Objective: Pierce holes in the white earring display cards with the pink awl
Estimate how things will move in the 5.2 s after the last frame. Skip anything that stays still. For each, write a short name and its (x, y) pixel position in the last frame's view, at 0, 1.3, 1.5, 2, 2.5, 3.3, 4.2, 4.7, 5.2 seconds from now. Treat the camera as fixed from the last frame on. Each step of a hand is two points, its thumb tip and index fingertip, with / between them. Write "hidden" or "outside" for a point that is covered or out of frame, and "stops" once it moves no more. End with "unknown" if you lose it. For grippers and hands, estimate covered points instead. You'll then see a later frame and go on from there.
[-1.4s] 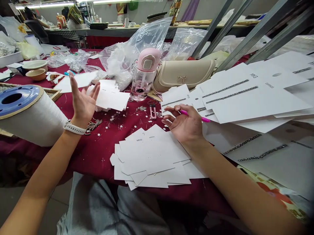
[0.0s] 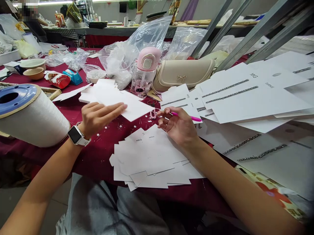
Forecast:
pink awl: (185, 116) (175, 128) (186, 117) (174, 121) (161, 123) (161, 124) (161, 125) (170, 124) (166, 124)
white earring display card: (130, 106) (154, 147) (149, 142) (143, 140) (141, 141) stops
left hand: (118, 112)/(124, 108) (136, 128)/(138, 127) (135, 130)/(136, 129) (136, 130)/(134, 126) (136, 127)/(134, 127) (134, 127)/(133, 128) (135, 128)/(137, 126) (134, 129)/(136, 127) (134, 130)/(134, 128)
right hand: (168, 108)/(171, 113) (151, 131)/(162, 130) (166, 106)/(165, 117) (152, 111)/(156, 129) (143, 113)/(148, 129) (143, 113)/(148, 130) (145, 113)/(148, 131) (147, 114)/(154, 131) (145, 119)/(153, 134)

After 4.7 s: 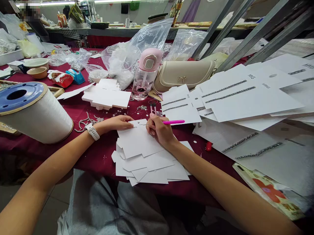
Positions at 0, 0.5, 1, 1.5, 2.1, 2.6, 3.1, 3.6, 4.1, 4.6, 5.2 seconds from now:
pink awl: (170, 122) (167, 121) (168, 122) (166, 124) (168, 123) (165, 123) (179, 120) (177, 119) (173, 119) (176, 120) (167, 123)
white earring display card: (142, 139) (141, 140) (141, 140) (141, 140) (141, 140) (141, 140) (142, 139) (142, 139) (142, 139) (142, 138) (139, 132)
left hand: (135, 127)/(137, 126) (135, 128)/(136, 126) (136, 131)/(136, 126) (137, 131)/(136, 127) (137, 120)/(129, 125) (138, 127)/(132, 125) (137, 128)/(133, 122) (136, 126)/(136, 126) (136, 126)/(137, 124) (137, 126)/(136, 123) (131, 121)/(132, 117)
right hand: (148, 113)/(155, 129) (146, 118)/(154, 131) (146, 118)/(154, 131) (143, 120)/(153, 133) (145, 118)/(155, 131) (142, 119)/(153, 132) (156, 113)/(163, 127) (155, 117)/(162, 128) (153, 117)/(160, 128) (155, 116)/(161, 128) (145, 123)/(156, 134)

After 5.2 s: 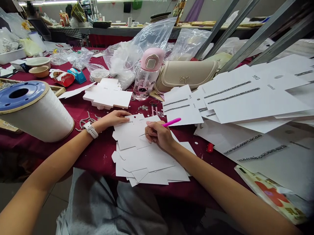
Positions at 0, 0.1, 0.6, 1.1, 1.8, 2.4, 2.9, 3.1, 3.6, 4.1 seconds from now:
pink awl: (168, 123) (167, 123) (168, 124) (166, 126) (163, 127) (168, 123) (170, 124) (175, 122) (174, 119) (171, 121)
right hand: (146, 123)/(157, 135) (145, 123)/(157, 135) (145, 124)/(156, 136) (144, 125)/(155, 136) (140, 125)/(152, 137) (147, 123)/(157, 134) (147, 122)/(158, 134) (152, 121)/(162, 132) (152, 121)/(163, 132) (149, 123)/(162, 133)

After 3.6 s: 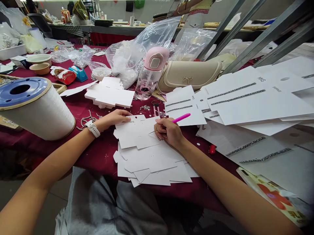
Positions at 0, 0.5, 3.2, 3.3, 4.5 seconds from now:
pink awl: (178, 119) (175, 122) (158, 114) (157, 108) (194, 131)
white earring display card: (141, 133) (141, 133) (147, 145) stops
left hand: (132, 121)/(135, 119) (132, 121)/(134, 120) (138, 141)/(142, 147) (137, 142)/(142, 147) unknown
right hand: (155, 121)/(167, 132) (152, 123)/(165, 134) (139, 113)/(141, 110) (139, 105)/(143, 102) (174, 127)/(173, 131)

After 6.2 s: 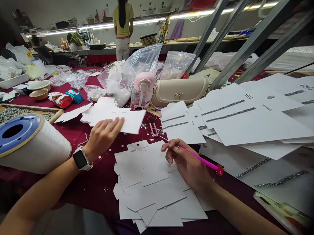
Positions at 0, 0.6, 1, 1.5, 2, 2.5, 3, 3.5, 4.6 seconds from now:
pink awl: (197, 157) (207, 153) (226, 156) (179, 150) (181, 154) (179, 153) (178, 155) (175, 158) (187, 150)
white earring display card: (125, 120) (156, 161) (151, 168) (146, 167) stops
left hand: (115, 130)/(123, 121) (134, 148)/(132, 124) (139, 153)/(134, 155) (138, 150)/(136, 149) stops
right hand: (173, 148)/(171, 149) (174, 155)/(186, 153) (187, 136)/(182, 153) (158, 139)/(161, 154) (159, 144)/(164, 159) (157, 140)/(158, 156) (155, 147)/(161, 163) (152, 148)/(159, 164) (163, 145)/(172, 159)

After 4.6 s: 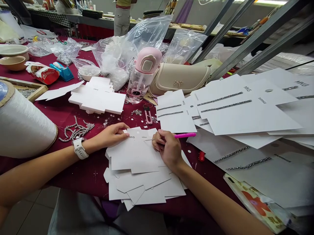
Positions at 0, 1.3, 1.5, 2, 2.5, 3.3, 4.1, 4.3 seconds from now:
pink awl: (181, 136) (178, 140) (192, 144) (175, 147) (168, 154) (171, 147) (166, 152) (170, 148)
right hand: (158, 131)/(165, 144) (157, 130)/(162, 146) (167, 133)/(172, 150) (151, 142)/(161, 157) (145, 145)/(155, 161) (148, 142)/(157, 156) (144, 143)/(153, 159) (147, 141)/(156, 157)

